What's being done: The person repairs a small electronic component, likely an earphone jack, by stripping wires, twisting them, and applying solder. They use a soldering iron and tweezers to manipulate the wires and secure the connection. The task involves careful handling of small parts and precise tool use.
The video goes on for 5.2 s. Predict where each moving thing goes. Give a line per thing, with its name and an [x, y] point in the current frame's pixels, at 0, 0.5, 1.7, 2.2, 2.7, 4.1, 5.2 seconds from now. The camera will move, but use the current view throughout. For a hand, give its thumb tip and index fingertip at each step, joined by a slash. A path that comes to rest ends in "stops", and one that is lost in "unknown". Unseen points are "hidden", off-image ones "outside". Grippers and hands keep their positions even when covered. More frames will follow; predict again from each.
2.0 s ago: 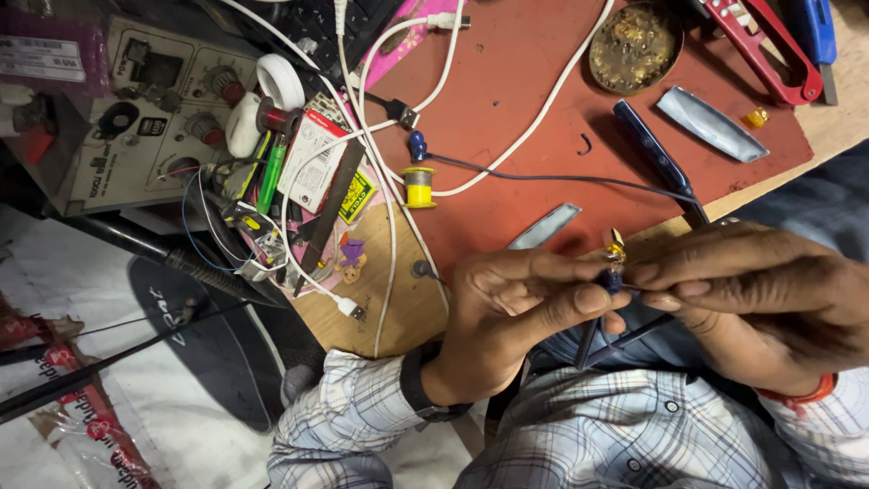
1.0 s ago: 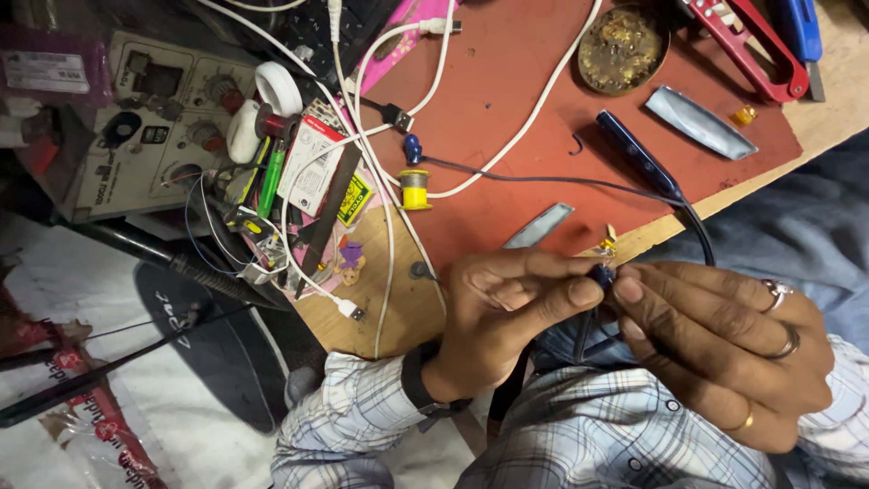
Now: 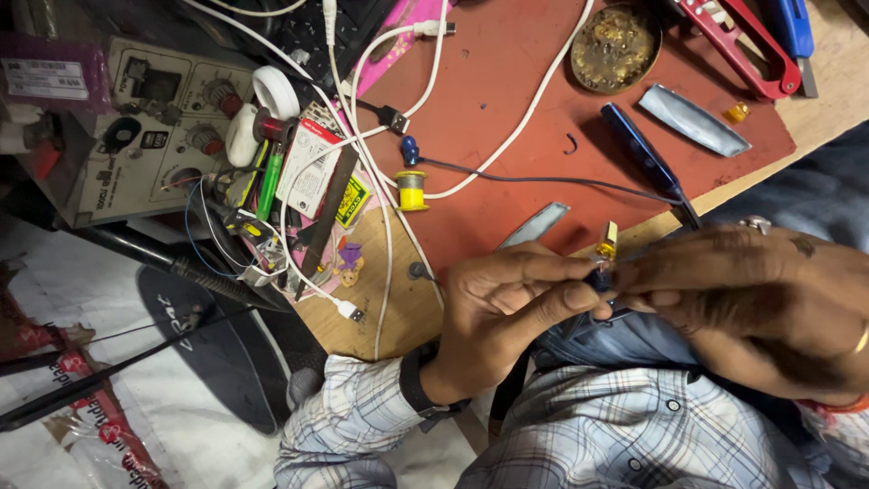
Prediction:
right hand: [649, 303]/[675, 307] [662, 306]/[650, 293] [684, 338]/[658, 309] [662, 298]/[676, 287] [619, 302]/[626, 303] [664, 305]/[651, 296] [641, 302]/[627, 302]

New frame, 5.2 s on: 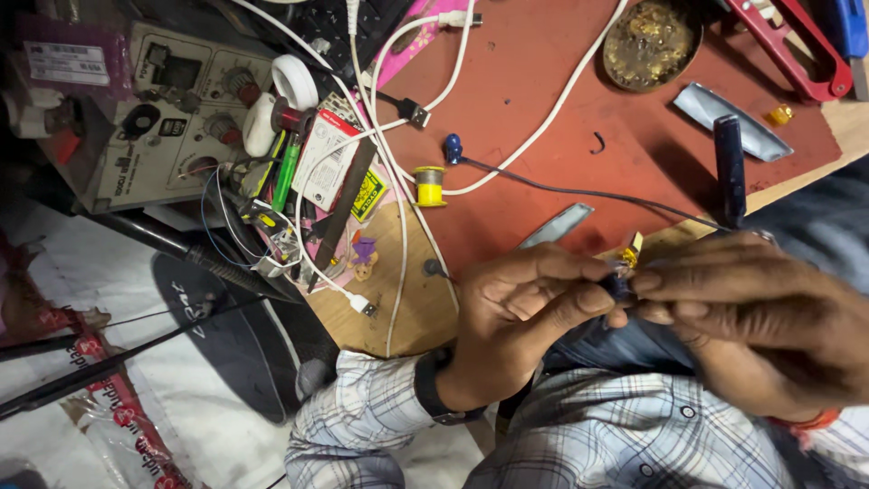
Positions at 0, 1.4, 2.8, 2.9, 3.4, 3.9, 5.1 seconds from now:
right hand: [661, 306]/[646, 305] [627, 323]/[647, 335] [634, 313]/[657, 334] [629, 312]/[647, 329] [654, 347]/[668, 324] [680, 328]/[695, 312] [646, 316]/[676, 331]

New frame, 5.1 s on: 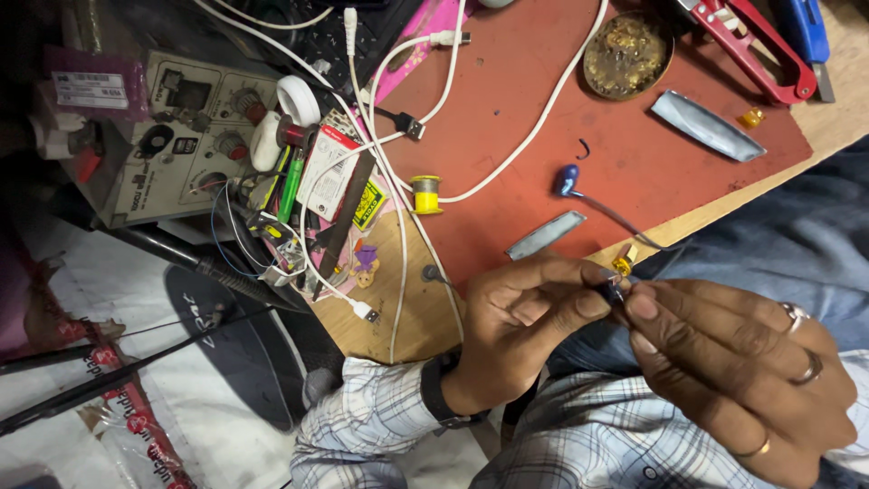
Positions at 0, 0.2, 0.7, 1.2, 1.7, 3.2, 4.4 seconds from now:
dark blue neckband earphones: [612, 292] [610, 292] [609, 294] [619, 303] [613, 294] [610, 282] [635, 277]
left hand: [591, 302]/[602, 285] [591, 304]/[601, 285] [590, 304]/[602, 279] [601, 313]/[611, 292] [592, 306]/[600, 282] [590, 298]/[592, 272] [616, 295]/[615, 274]
right hand: [641, 318]/[670, 332] [637, 309]/[665, 333] [675, 359]/[652, 324] [668, 332]/[652, 315] [656, 364]/[657, 344] [632, 297]/[649, 258] [658, 258]/[667, 252]

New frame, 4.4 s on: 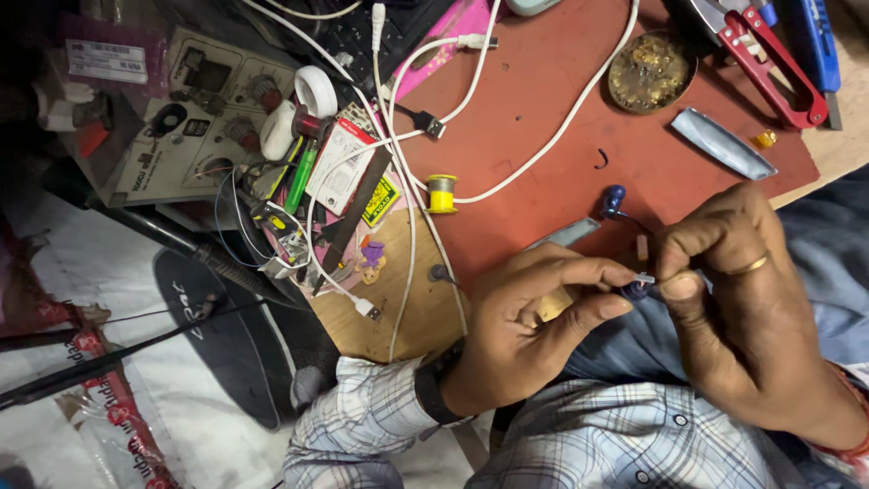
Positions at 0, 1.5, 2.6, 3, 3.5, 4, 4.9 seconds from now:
dark blue neckband earphones: [635, 288] [624, 270] [632, 275] [634, 283] [643, 286] [611, 265] [464, 106]
left hand: [617, 304]/[617, 283] [602, 278]/[620, 273] [611, 283]/[629, 274] [611, 289]/[630, 283] [615, 297]/[638, 287] [590, 273]/[616, 258] [455, 67]/[478, 25]
right hand: [657, 271]/[666, 265] [666, 270]/[667, 239] [685, 265]/[670, 245] [662, 286]/[660, 265] [654, 268]/[676, 251] [811, 209]/[780, 187] [721, 252]/[706, 196]

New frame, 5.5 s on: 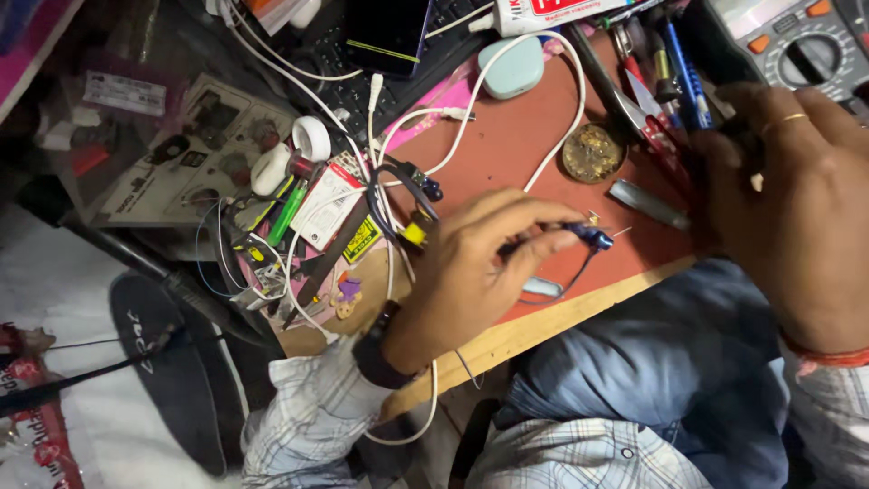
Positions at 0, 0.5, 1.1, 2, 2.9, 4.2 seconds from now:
dark blue neckband earphones: [509, 238] [508, 254] [503, 250] [507, 273] [511, 277] [518, 267]
blue utility knife: [688, 84] [744, 112] [653, 248] [610, 272] [607, 274] [791, 232]
left hand: [562, 237]/[570, 215] [584, 257]/[586, 232] [575, 251]/[575, 228] [582, 272]/[585, 254] [584, 279]/[586, 262] [604, 273]/[602, 247]
right hand: [714, 134]/[730, 109] [817, 196]/[814, 170] [671, 262]/[654, 224] [622, 287]/[623, 261] [621, 289]/[622, 268] [748, 242]/[759, 220]

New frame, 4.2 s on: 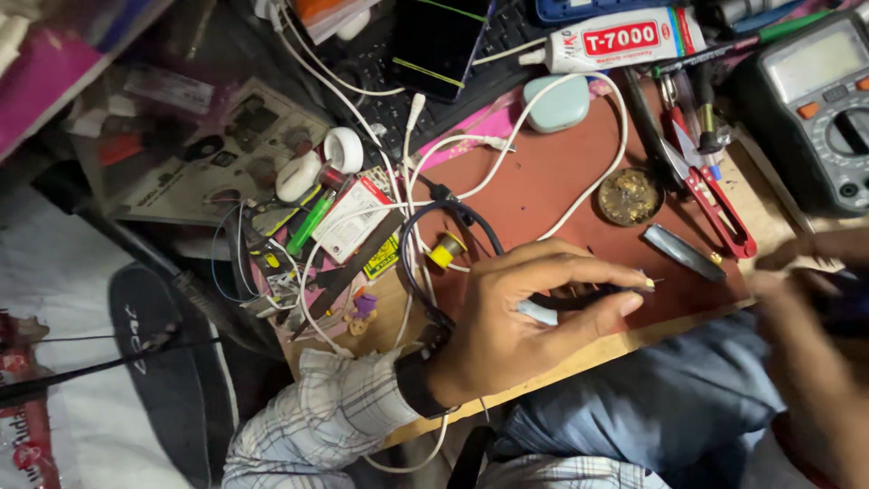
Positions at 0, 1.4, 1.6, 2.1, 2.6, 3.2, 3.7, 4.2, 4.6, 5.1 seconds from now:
dark blue neckband earphones: [540, 296] [545, 320] [549, 319] [546, 322] [547, 326] [541, 327] [543, 332] [541, 326] [538, 320] [544, 317]
blue utility knife: [821, 288] [721, 303] [757, 304] [751, 323] [742, 322] [771, 341] [762, 342] [796, 337] [727, 341] [650, 345]
left hand: [627, 311]/[628, 284] [633, 334]/[643, 298] [620, 337]/[627, 297] [619, 333]/[623, 296] [622, 338]/[634, 303] [620, 338]/[630, 304] [616, 337]/[627, 310] [614, 338]/[621, 319] [610, 332]/[619, 306] [608, 337]/[619, 296]
right hand: [763, 292]/[774, 271] [685, 310]/[670, 301] [701, 305]/[689, 303] [664, 307]/[674, 303] [660, 315]/[668, 315] [662, 327]/[676, 307] [651, 331]/[671, 309] [735, 320]/[741, 315] [790, 274]/[774, 266] [645, 355]/[648, 325]

